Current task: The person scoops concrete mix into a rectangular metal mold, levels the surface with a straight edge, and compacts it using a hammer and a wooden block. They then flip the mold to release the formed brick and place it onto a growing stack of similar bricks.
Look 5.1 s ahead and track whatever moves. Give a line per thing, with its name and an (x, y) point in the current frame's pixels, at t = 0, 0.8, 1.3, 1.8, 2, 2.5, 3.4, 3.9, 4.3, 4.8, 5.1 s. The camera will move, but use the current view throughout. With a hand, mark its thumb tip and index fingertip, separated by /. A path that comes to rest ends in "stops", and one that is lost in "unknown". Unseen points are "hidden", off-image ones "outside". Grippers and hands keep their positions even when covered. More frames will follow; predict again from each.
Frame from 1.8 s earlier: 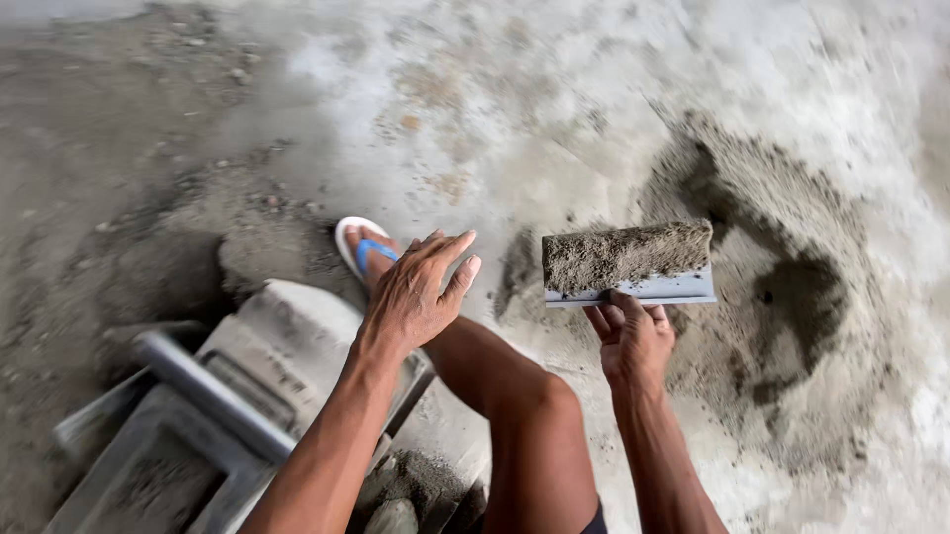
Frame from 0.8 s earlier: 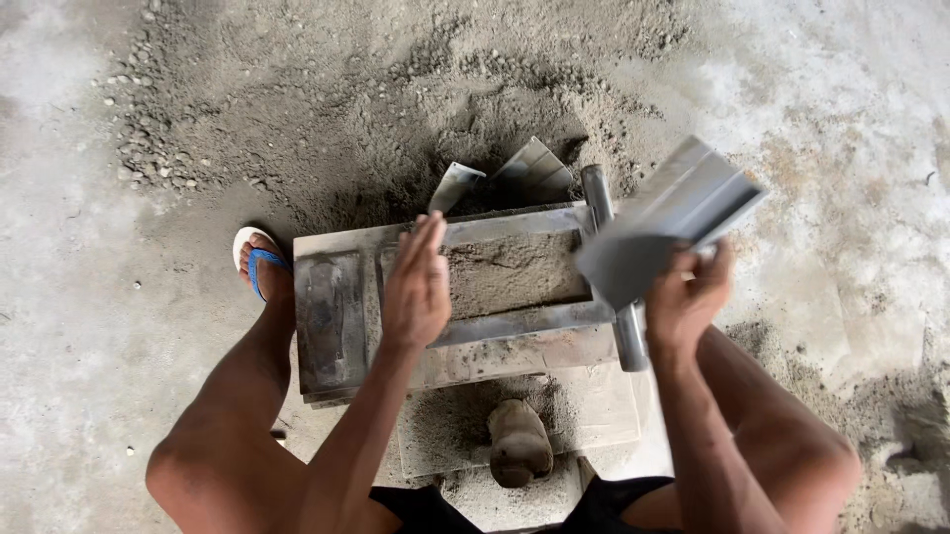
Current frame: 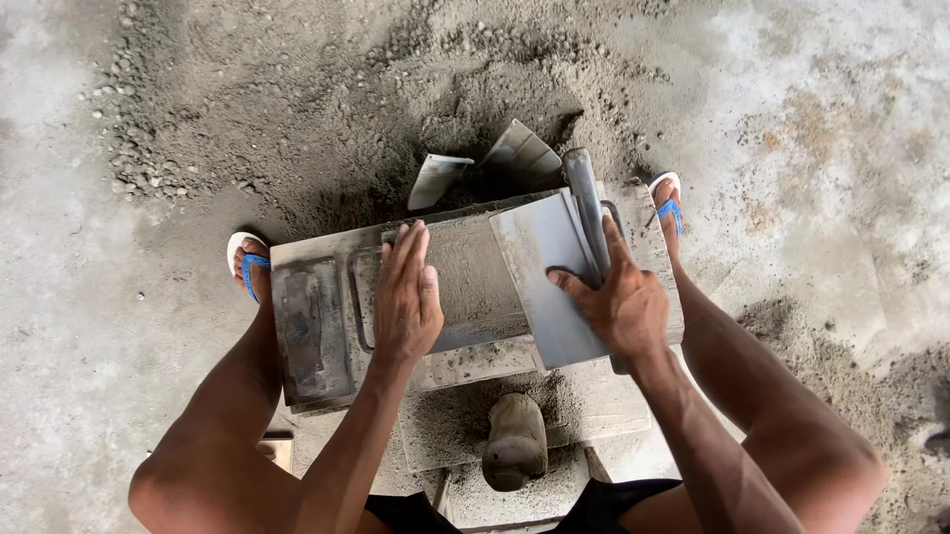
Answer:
wide grey scraper plate: (552, 279) (572, 217) (520, 269) (519, 290) (596, 286) (630, 271) (381, 267) outside (918, 423) (852, 416) (852, 416)
left hand: (428, 275)/(429, 235) (430, 273)/(432, 233) (391, 286)/(398, 243) (413, 281)/(414, 239) (429, 278)/(428, 238) (429, 276)/(428, 236) (322, 274)/(327, 219) (878, 314)/(896, 275) (916, 399)/(910, 384) (738, 281)/(738, 265) (461, 277)/(459, 266)
right hand: (552, 282)/(615, 229) (582, 235)/(598, 207) (524, 277)/(563, 271) (519, 309)/(563, 269) (599, 288)/(647, 252) (614, 275)/(653, 256) (405, 286)/(408, 284) outside (898, 465)/(929, 436) (815, 311)/(806, 307) (510, 311)/(505, 293)

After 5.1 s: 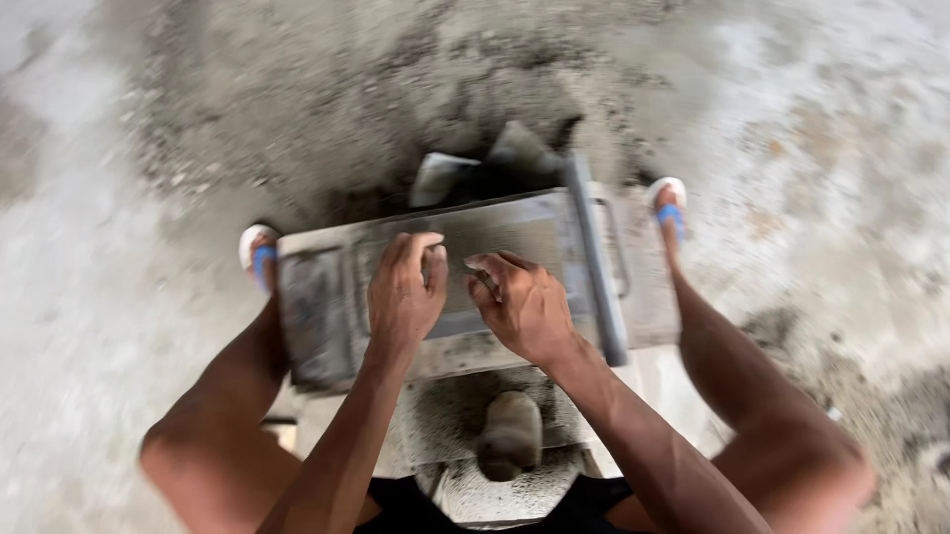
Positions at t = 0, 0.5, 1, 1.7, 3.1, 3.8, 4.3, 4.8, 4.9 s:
steel pipe: (597, 260) (597, 260) (592, 259) (592, 274) (510, 297) (503, 343) (501, 308) (621, 316) (659, 291)
metal press lid with raised grip: (315, 317) (320, 308) (460, 269) (486, 268) (473, 274) (487, 268) (473, 272) (488, 268) (488, 268)
left hand: (436, 255)/(435, 246) (328, 297)/(291, 311) (480, 295)/(457, 256) (520, 295)/(500, 244) (462, 320)/(436, 245) (465, 322)/(436, 247) (468, 334)/(434, 256) (387, 242)/(365, 228) (357, 234)/(353, 254)
right hand: (478, 286)/(476, 270) (456, 299)/(453, 289) (624, 275)/(614, 288) (624, 307)/(632, 290) (478, 296)/(508, 282) (484, 305)/(491, 312) (481, 306)/(479, 299) (609, 274)/(597, 305) (642, 259)/(638, 276)

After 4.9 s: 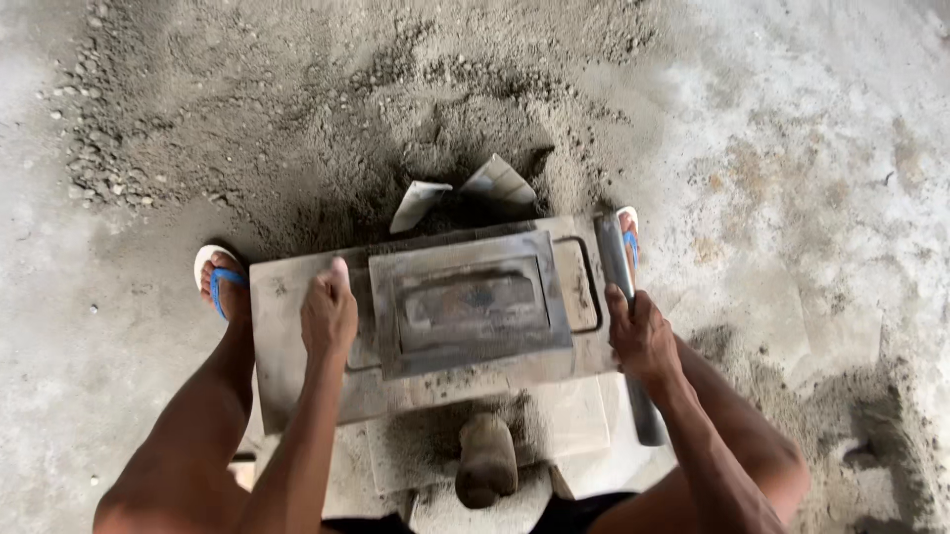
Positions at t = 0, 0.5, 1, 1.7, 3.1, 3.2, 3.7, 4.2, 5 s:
rectangular metal mold with handles: (471, 304) (469, 306) (486, 376) (499, 482) (484, 435) stops
steel pipe: (629, 329) (601, 290) (598, 270) stops
metal press lid with raised grip: (471, 303) (471, 303) (485, 365) (492, 496) (523, 506) (523, 507) (428, 417) (282, 336) (302, 338)
left hand: (339, 273)/(331, 289) (345, 277)/(353, 311) (351, 380)/(369, 414) (384, 400)/(383, 434) outside/(534, 496) outside/(535, 495) (458, 445)/(428, 396) (312, 334)/(276, 329) (408, 442)/(441, 452)
right hand: (614, 301)/(609, 314) (600, 285)/(602, 261) (545, 259)/(545, 253) (628, 435)/(617, 436) outside/(601, 497) outside/(606, 502) (482, 426)/(464, 394) (304, 307)/(290, 288) (583, 438)/(561, 449)

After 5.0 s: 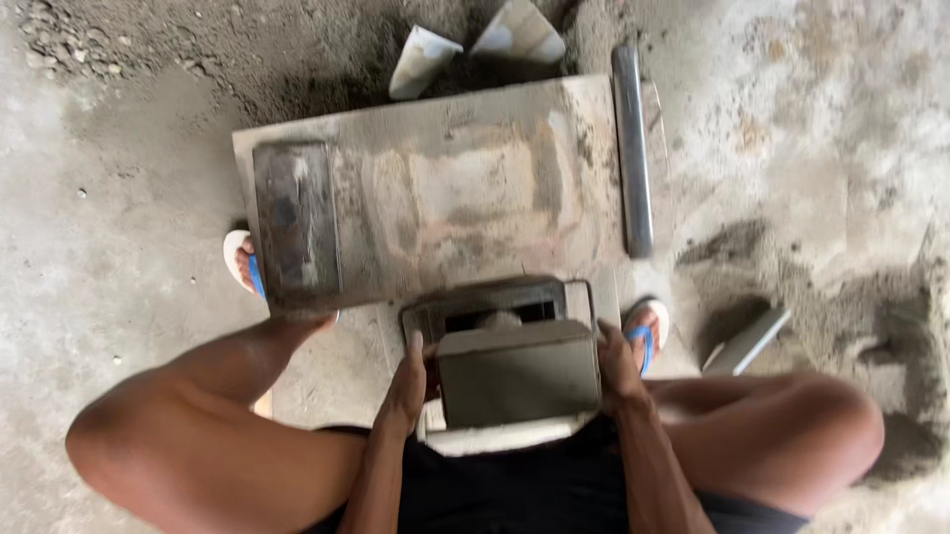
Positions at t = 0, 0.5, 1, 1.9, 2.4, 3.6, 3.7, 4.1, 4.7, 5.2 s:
grey concrete brick: (520, 380) (387, 208) hidden hidden outside outside outside outside outside hidden
left hand: (418, 333)/(453, 345) outside/(131, 153) unknown
right hand: (599, 334)/(576, 344) outside/(376, 52) unknown

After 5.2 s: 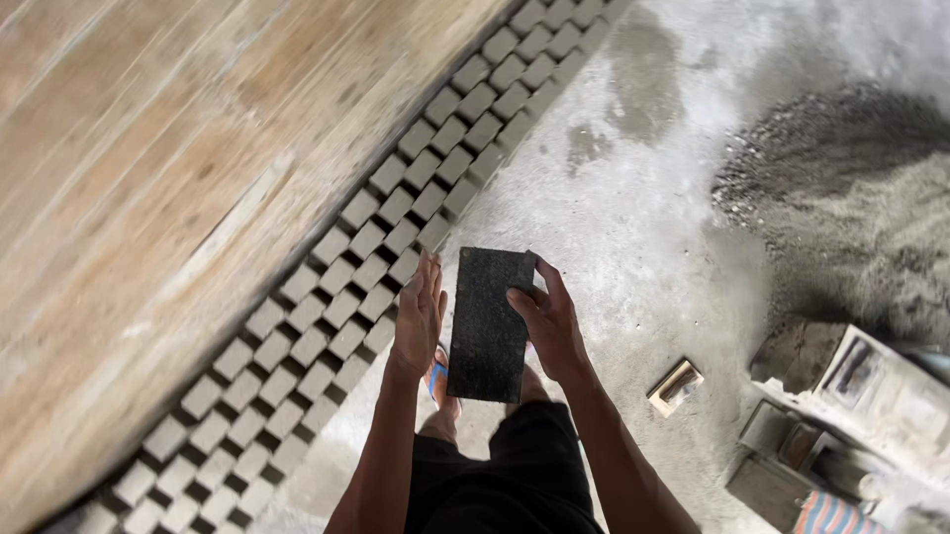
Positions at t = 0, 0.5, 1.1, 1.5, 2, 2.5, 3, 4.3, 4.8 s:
rectangular metal mold with handles: (813, 452) (813, 452) (813, 452) (813, 452) (813, 452) (813, 452) (813, 452) (813, 452) (803, 472)
black rectangular base plate: (490, 325) (764, 368) outside outside outside outside (927, 398) (915, 413) (915, 413)
left hand: (422, 287)/(432, 258) (755, 271)/(739, 245) outside outside outside outside/(944, 441) (940, 402)/(920, 376) (898, 460)/(884, 448) (796, 435)/(767, 433)
right hand: (512, 297)/(535, 265) (832, 365)/(856, 344) outside outside outside outside outside (934, 492)/(925, 486) (855, 492)/(851, 496)

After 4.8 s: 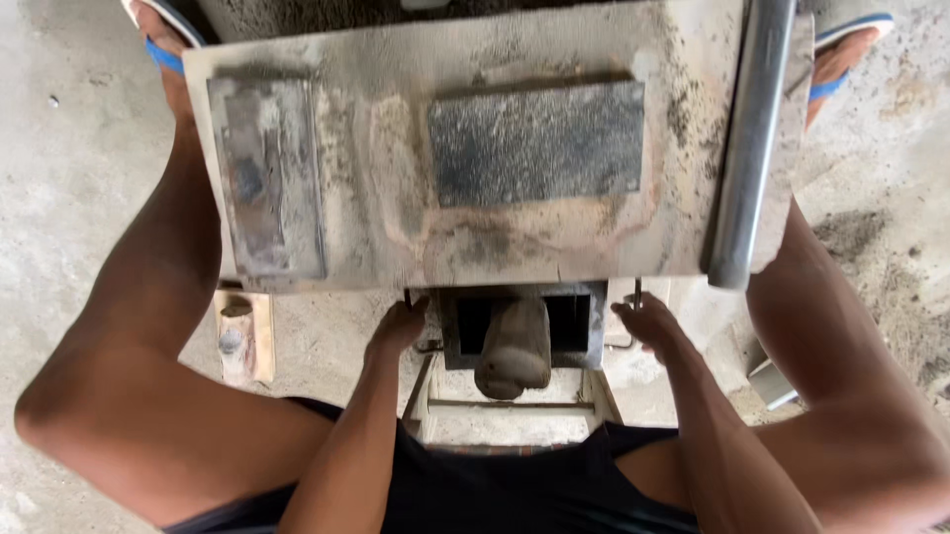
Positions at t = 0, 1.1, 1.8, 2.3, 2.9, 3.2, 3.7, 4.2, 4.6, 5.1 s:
rectangular metal mold with handles: (522, 325) (542, 151) (542, 161) stops
small pale scoop plate: outside outside outside (226, 5) outside outside outside outside outside (589, 81)
ribbed grey scoop plate: outside outside outside outside outside outside outside outside outside (572, 295)
left hand: (434, 302)/(414, 313) (301, 107)/(322, 124) outside (201, 5)/(186, 13) (325, 22)/(308, 58) (394, 10)/(386, 35) outside outside (438, 3)/outside (500, 126)/(521, 91)
right hand: (616, 308)/(628, 307) (793, 87)/(751, 113) outside outside outside outside/(527, 2) outside outside outside (647, 273)/(651, 284)

